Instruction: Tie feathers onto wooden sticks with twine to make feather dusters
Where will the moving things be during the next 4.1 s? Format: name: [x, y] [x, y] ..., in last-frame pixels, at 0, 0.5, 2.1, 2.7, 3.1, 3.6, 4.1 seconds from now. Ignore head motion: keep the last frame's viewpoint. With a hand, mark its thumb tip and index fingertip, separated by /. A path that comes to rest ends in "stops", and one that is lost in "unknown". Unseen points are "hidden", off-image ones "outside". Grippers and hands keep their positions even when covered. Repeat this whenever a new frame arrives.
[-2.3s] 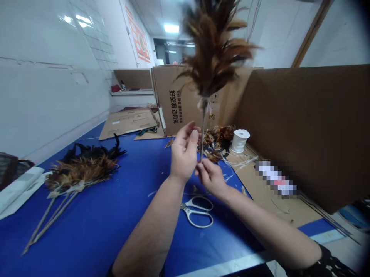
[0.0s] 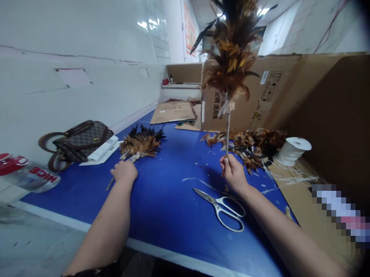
brown and black feather duster: [230, 68] [230, 56] [141, 141] [151, 148] stops
brown and black feather duster: [142, 146] [172, 79] [134, 142] [141, 145] stops
left hand: [132, 168]/[131, 166] [180, 125]/[182, 129] [133, 163]/[131, 159] [143, 164]/[132, 158] [139, 164]/[132, 158] [159, 161]/[153, 154] [179, 165]/[177, 166]
right hand: [224, 158]/[221, 162] [224, 158]/[220, 163] [205, 174]/[204, 175] [204, 181]/[204, 186] [202, 195]/[199, 197] [243, 218]/[239, 223] [297, 215]/[291, 210]

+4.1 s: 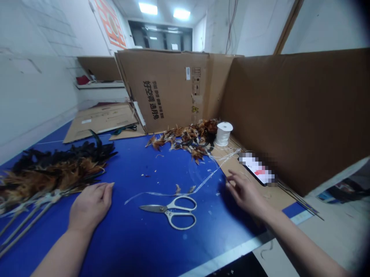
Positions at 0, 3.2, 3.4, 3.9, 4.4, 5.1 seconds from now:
long strip of white twine: [184, 194] [184, 194] [175, 196] [182, 176] [190, 169] [220, 175]
left hand: [114, 187]/[113, 188] [102, 188]/[98, 200] [102, 188]/[98, 200] [103, 188]/[98, 201] [103, 187]/[98, 200] [105, 188]/[102, 195]
right hand: [229, 185]/[226, 183] [162, 216]/[159, 212] [184, 191]/[181, 193] [187, 178]/[188, 181] [196, 165]/[199, 166] [239, 145]/[243, 139]

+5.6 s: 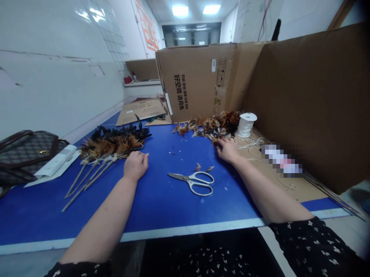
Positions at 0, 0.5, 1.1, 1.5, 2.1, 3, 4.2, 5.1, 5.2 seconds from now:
small bunch of brown feathers: [217, 142] [204, 142] [189, 153] [194, 158] [195, 158] [196, 159] [186, 156] [197, 158] [197, 158]
left hand: [148, 155]/[146, 159] [177, 149]/[180, 146] [189, 147]/[191, 149] [197, 154]/[194, 157] [198, 155]/[195, 159] [196, 155]/[192, 161] [187, 151]/[183, 156] [196, 159]/[192, 163] [194, 161]/[193, 164]
right hand: [217, 147]/[216, 142] [211, 144]/[209, 145] [198, 157]/[195, 155] [199, 155]/[198, 154] [200, 154]/[203, 159] [198, 154]/[197, 155] [204, 152]/[204, 155] [199, 154]/[199, 155] [199, 155]/[200, 156]

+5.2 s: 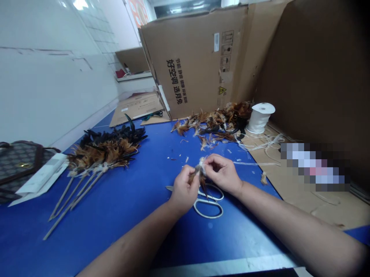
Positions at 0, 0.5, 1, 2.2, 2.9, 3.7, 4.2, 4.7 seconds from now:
small bunch of brown feathers: [201, 172] [192, 168] [197, 171] stops
left hand: [197, 174]/[196, 177] [188, 171]/[191, 170] [191, 176]/[195, 177] [200, 175]/[201, 167] [202, 174]/[200, 165] [202, 175]/[193, 161] [198, 178]/[192, 161] [203, 171]/[197, 165]
right hand: [203, 167]/[204, 168] [202, 168]/[205, 170] [199, 169]/[202, 170] [201, 165]/[199, 169] [200, 172]/[202, 173] [202, 169]/[204, 171] [201, 173]/[203, 174] [231, 140]/[234, 143]

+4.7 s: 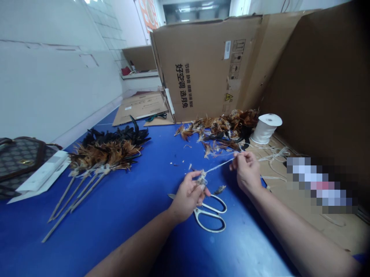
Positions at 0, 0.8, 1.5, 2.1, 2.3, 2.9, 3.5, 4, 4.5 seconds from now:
small bunch of brown feathers: [202, 184] [191, 175] [196, 179] [202, 190] [202, 191] [195, 183] [188, 180] [197, 186] [198, 194]
small tuft of dark brown feathers: hidden hidden hidden hidden hidden [205, 184] [209, 165] stops
left hand: [208, 183]/[201, 175] [192, 169]/[192, 164] [196, 171]/[199, 173] [203, 181]/[203, 183] [205, 182]/[203, 185] [196, 171]/[199, 176] [190, 166]/[195, 167] [202, 176]/[204, 184] [205, 182]/[206, 193]
right hand: [237, 152]/[240, 155] [213, 167]/[211, 164] [200, 179]/[208, 190] [201, 178]/[201, 180] [203, 178]/[202, 180] [206, 170]/[208, 175] [219, 160]/[221, 158] [207, 176]/[200, 170] [204, 180]/[198, 177]

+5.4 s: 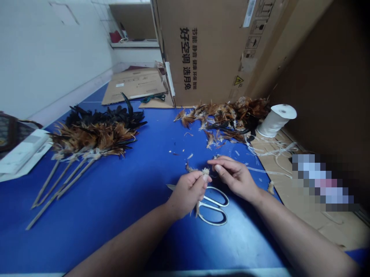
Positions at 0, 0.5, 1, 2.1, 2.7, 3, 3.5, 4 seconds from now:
small bunch of brown feathers: [203, 185] [198, 185] [194, 180] [205, 195] [204, 194] [205, 197] [205, 200] [200, 189]
left hand: [211, 175]/[210, 182] [205, 170]/[206, 178] [198, 164]/[199, 170] [212, 181]/[212, 190] [212, 178]/[212, 189] [214, 182]/[214, 192] [216, 183]/[216, 190] [209, 175]/[208, 182]
right hand: [215, 167]/[207, 164] [217, 169]/[208, 157] [243, 155]/[232, 150] [248, 151]/[233, 153] [255, 142]/[244, 145] [220, 178]/[210, 168] [212, 176]/[212, 181] [216, 182]/[219, 185]

